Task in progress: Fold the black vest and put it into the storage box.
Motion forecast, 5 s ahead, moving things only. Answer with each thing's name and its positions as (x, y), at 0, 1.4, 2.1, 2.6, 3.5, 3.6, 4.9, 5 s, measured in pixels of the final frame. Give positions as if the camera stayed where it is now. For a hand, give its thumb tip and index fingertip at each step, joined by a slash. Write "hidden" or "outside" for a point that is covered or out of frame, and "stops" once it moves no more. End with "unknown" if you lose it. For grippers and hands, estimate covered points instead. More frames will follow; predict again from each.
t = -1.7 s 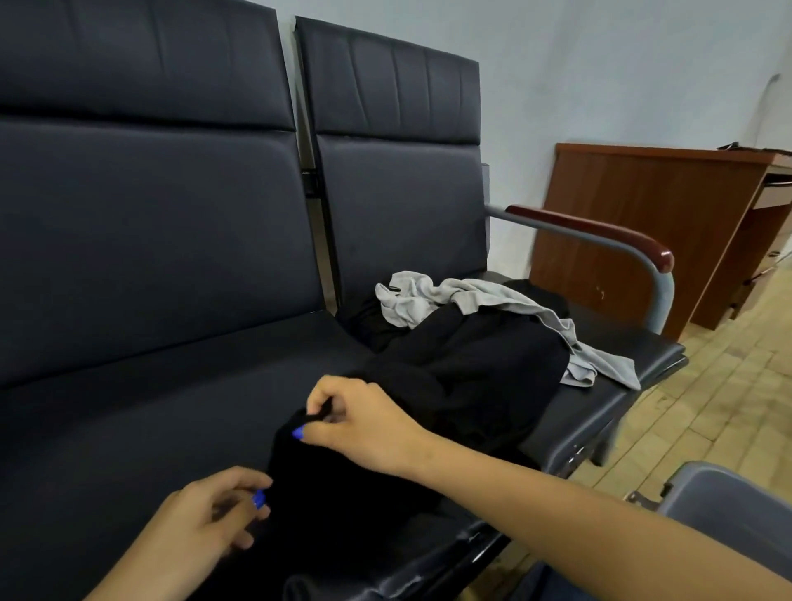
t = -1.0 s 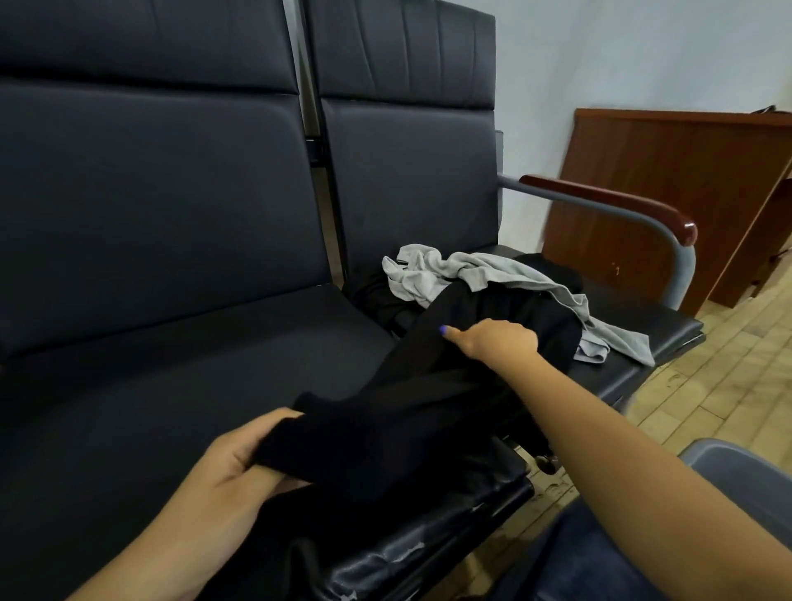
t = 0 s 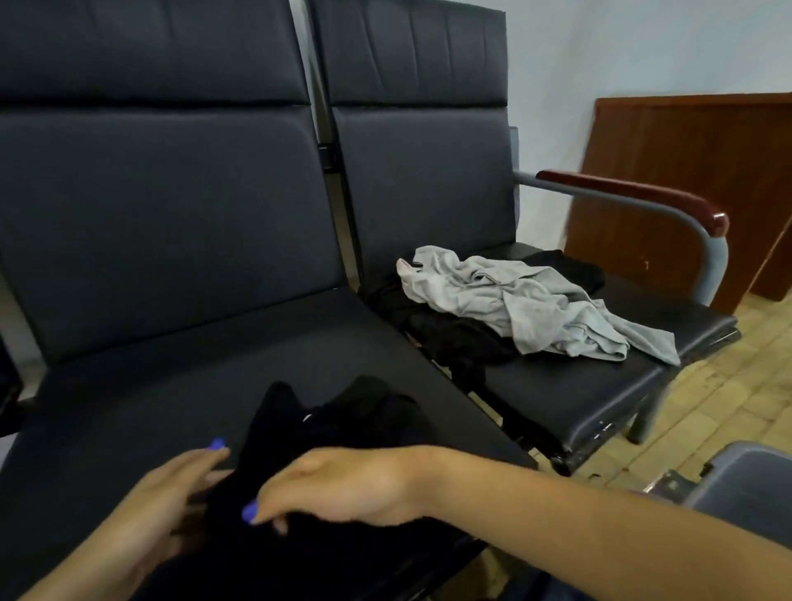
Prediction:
black vest: (334, 434) outside (185, 559) (236, 575) outside outside outside outside
left hand: (224, 451)/(239, 452) (260, 499)/(245, 494) (68, 405)/(129, 386) (68, 414)/(67, 413) (27, 438)/(40, 477) (45, 464)/(38, 512) unknown
right hand: (256, 506)/(273, 535) (313, 483)/(322, 448) (265, 365)/(240, 349) (295, 350)/(267, 328) (314, 392)/(299, 389) (328, 404)/(317, 400) (421, 79)/(435, 64) (378, 172)/(370, 180)

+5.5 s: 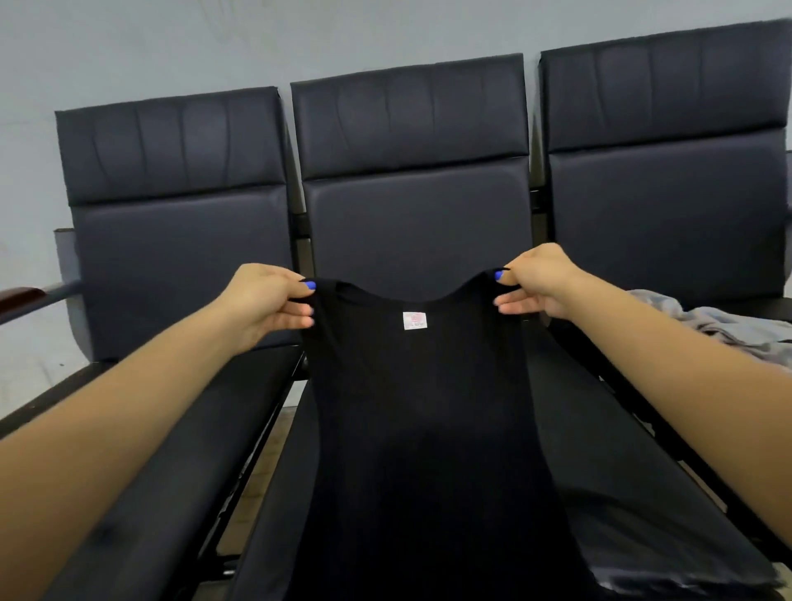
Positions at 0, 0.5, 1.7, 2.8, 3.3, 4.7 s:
black vest: (427, 477) (421, 414) (448, 483) (471, 481) (463, 488) (461, 462)
left hand: (311, 292)/(310, 285) (358, 320)/(356, 314) (381, 508)/(372, 458) (355, 463)/(348, 433) (348, 452)/(345, 419) (360, 414)/(347, 393)
right hand: (503, 282)/(502, 273) (469, 311)/(467, 313) (499, 441)/(480, 436) (584, 409)/(590, 380) (622, 513)/(585, 450) (585, 429)/(546, 384)

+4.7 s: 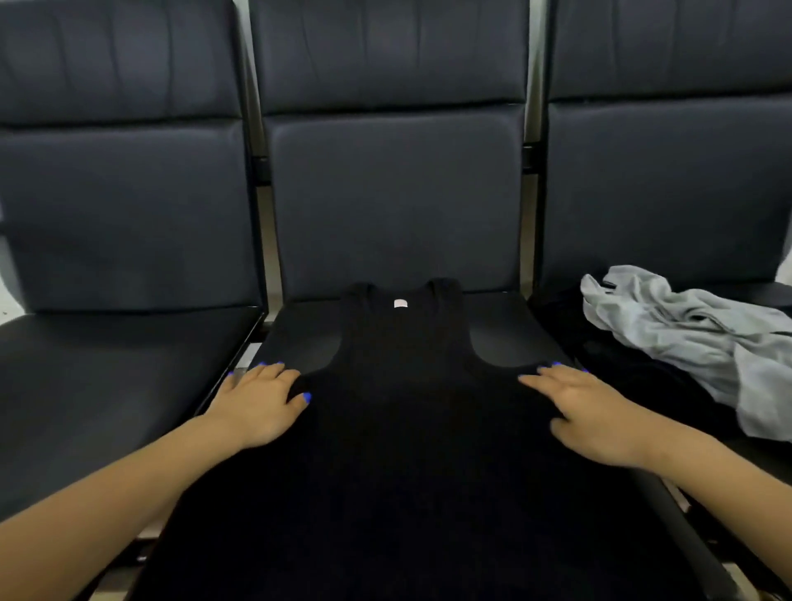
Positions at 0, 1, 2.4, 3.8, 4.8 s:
black vest: (415, 446) (400, 399) outside (402, 506) (413, 497)
left hand: (309, 389)/(298, 364) (341, 283)/(339, 284) (262, 513)/(284, 511) (254, 383)/(257, 379) (227, 361)/(232, 360)
right hand: (552, 419)/(515, 366) (437, 281)/(447, 273) (571, 596)/(557, 584) (529, 408)/(537, 391) (596, 366)/(592, 363)

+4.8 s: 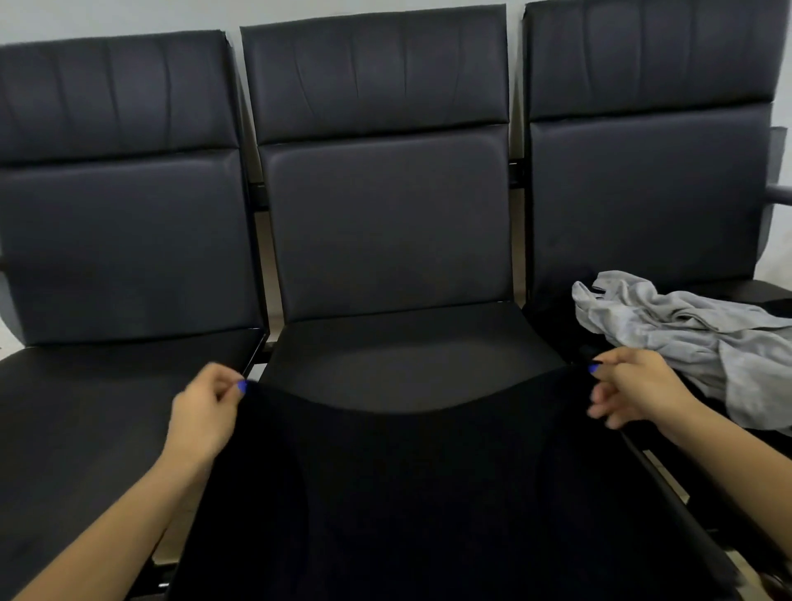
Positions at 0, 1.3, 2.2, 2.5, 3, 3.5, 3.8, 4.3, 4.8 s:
black vest: (427, 508) (418, 456) (420, 463) (412, 462) (420, 462) (417, 461) (425, 460) (455, 462) (444, 477)
left hand: (237, 384)/(242, 383) (212, 397)/(216, 396) (224, 498)/(242, 487) (211, 485)/(224, 482) (222, 523)/(245, 479) (201, 501)/(235, 496) (284, 470)/(300, 469) (396, 504)/(401, 466) (354, 397)/(368, 395)
right hand: (593, 369)/(589, 367) (643, 462)/(604, 432) (633, 456)/(624, 459) (634, 444)/(619, 447) (644, 430)/(624, 423) (623, 415)/(611, 405) (579, 457)/(606, 425) (609, 409)/(639, 403) (530, 343)/(579, 349)

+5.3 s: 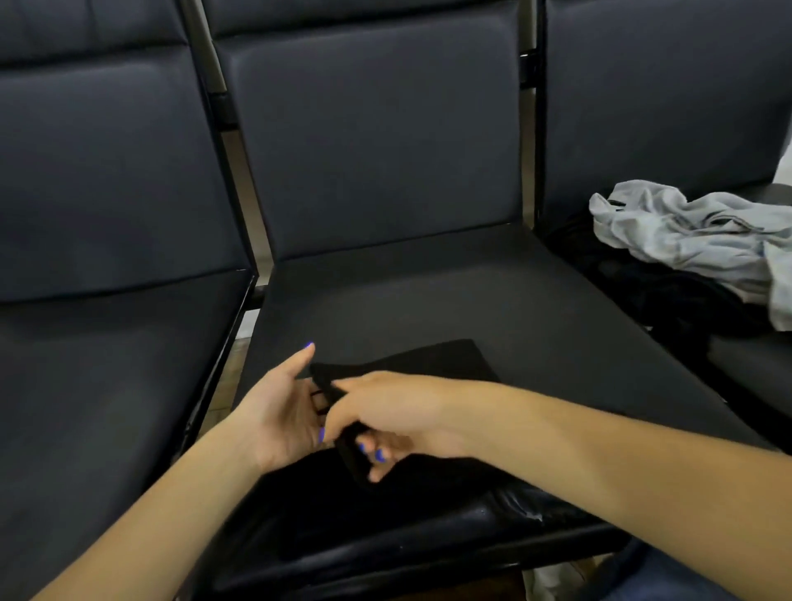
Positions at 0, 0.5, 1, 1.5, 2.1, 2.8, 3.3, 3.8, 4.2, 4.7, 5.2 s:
black vest: (415, 465) (390, 451) (404, 403) (395, 398) (403, 427) (458, 474) outside hidden hidden outside outside
left hand: (320, 346)/(363, 380) (318, 364)/(342, 384) (325, 392)/(329, 394) (306, 388)/(313, 392) (333, 411)/(285, 432) (408, 442)/(389, 366) (623, 226)/(594, 109) outside outside outside outside
right hand: (321, 428)/(314, 411) (379, 409)/(358, 405) (327, 488)/(297, 445) (300, 465)/(270, 428) (337, 534)/(271, 503) outside (758, 400)/(575, 348) outside unknown

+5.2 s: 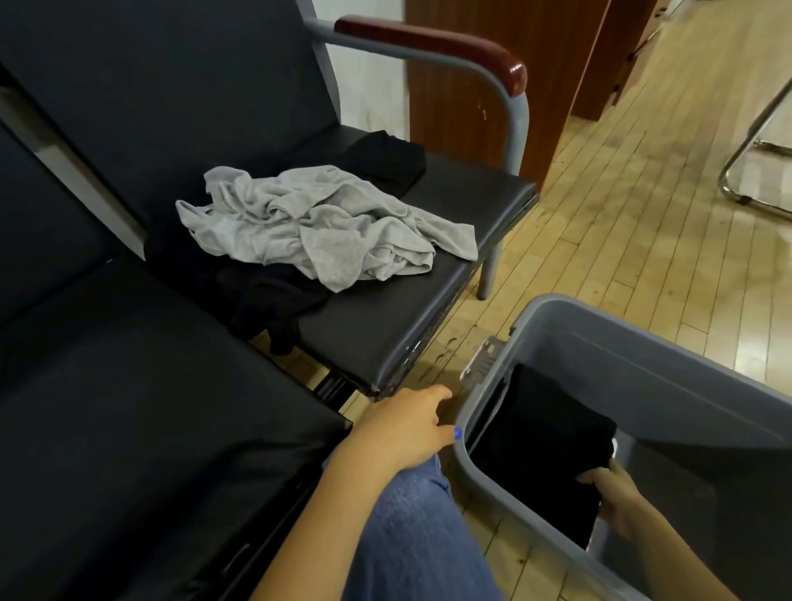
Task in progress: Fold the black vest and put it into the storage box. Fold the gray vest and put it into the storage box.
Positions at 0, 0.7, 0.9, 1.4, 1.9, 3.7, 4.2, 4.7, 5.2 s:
black vest: (544, 449) (492, 448) (492, 448) hidden hidden hidden hidden hidden hidden
gray vest: (346, 232) (345, 230) (342, 238) (346, 232) (322, 184) outside (138, 596) (150, 598) outside
left hand: (460, 424)/(454, 383) (215, 354)/(222, 342) (74, 363)/(71, 351) (24, 400)/(37, 385) (42, 450)/(59, 434) outside outside outside outside
right hand: (580, 487)/(581, 463) (417, 220)/(397, 200) (326, 212)/(313, 174) (292, 200)/(321, 209) (260, 24)/(275, 62) (98, 578)/(143, 550) outside outside outside

